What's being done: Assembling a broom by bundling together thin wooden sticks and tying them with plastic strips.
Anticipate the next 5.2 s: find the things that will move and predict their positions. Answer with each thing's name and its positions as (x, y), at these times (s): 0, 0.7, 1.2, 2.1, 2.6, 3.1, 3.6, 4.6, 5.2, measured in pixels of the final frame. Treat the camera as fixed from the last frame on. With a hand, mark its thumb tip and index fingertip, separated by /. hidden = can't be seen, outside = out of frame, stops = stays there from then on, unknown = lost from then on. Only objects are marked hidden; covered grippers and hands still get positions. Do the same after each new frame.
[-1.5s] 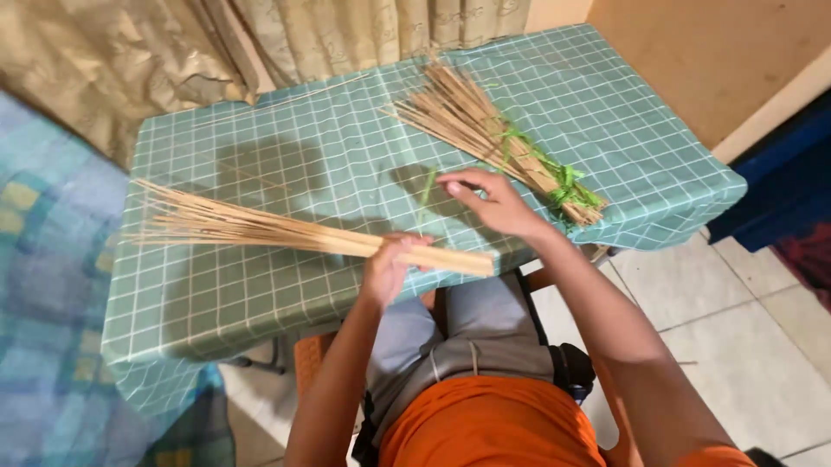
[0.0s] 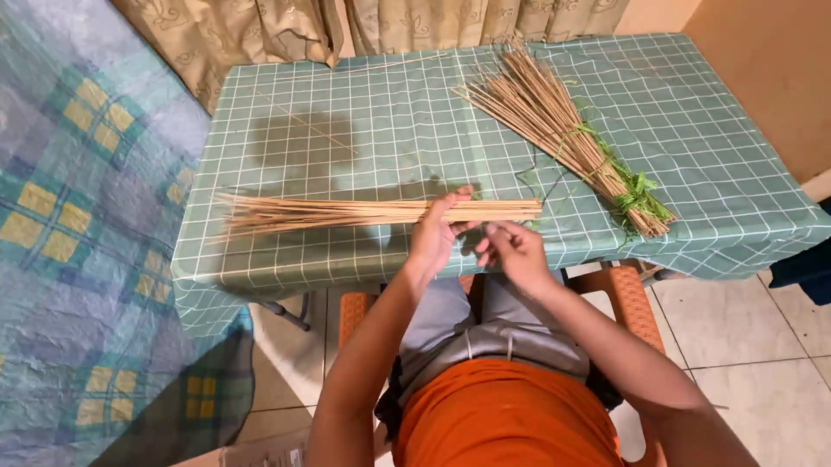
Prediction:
bundle of light wooden sticks: (383, 213) (392, 210) (350, 183) (314, 198) (306, 208) (303, 190) (323, 187) (355, 184) (323, 214)
green plastic strip: (475, 231) (475, 235) (495, 225) (475, 217) (464, 216) (474, 221) (482, 229) (488, 245) (487, 217)
left hand: (451, 196)/(468, 196) (460, 199)/(476, 201) (474, 210)/(490, 218) (445, 183)/(458, 189) (439, 178)/(452, 185) (455, 206)/(468, 212) (457, 211)/(471, 216) (460, 221)/(470, 228) (454, 208)/(466, 200)
right hand: (491, 228)/(484, 230) (487, 240)/(479, 239) (512, 194)/(503, 196) (495, 256)/(483, 250) (479, 254)/(477, 248) (488, 256)/(488, 260) (508, 225)/(505, 222) (518, 210)/(514, 211) (510, 207)/(495, 208)

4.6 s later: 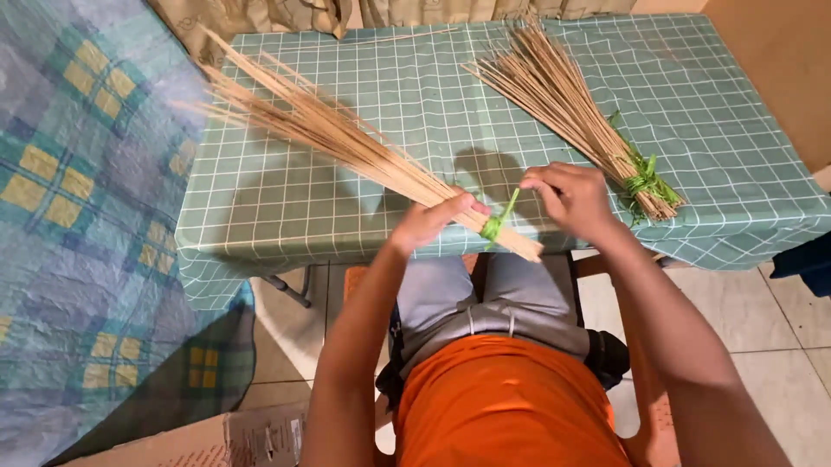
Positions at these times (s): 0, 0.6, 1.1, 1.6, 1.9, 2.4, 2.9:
bundle of light wooden sticks: (364, 156) (331, 186) (329, 170) (329, 172) (327, 179) (312, 178) (311, 175)
green plastic strip: (496, 222) (496, 194) (487, 195) (472, 195) (464, 196) (465, 186) (458, 186)
left hand: (469, 197)/(479, 204) (463, 184)/(475, 176) (461, 182)/(452, 177) (465, 189)/(455, 183) (466, 198)/(463, 179) (476, 201)/(472, 191) (466, 189)/(469, 186)
right hand: (527, 188)/(523, 189) (520, 184)/(505, 185) (499, 188)/(495, 182) (490, 196)/(491, 189) (481, 198)/(482, 189) (481, 191)/(483, 181) (472, 204)/(470, 197)

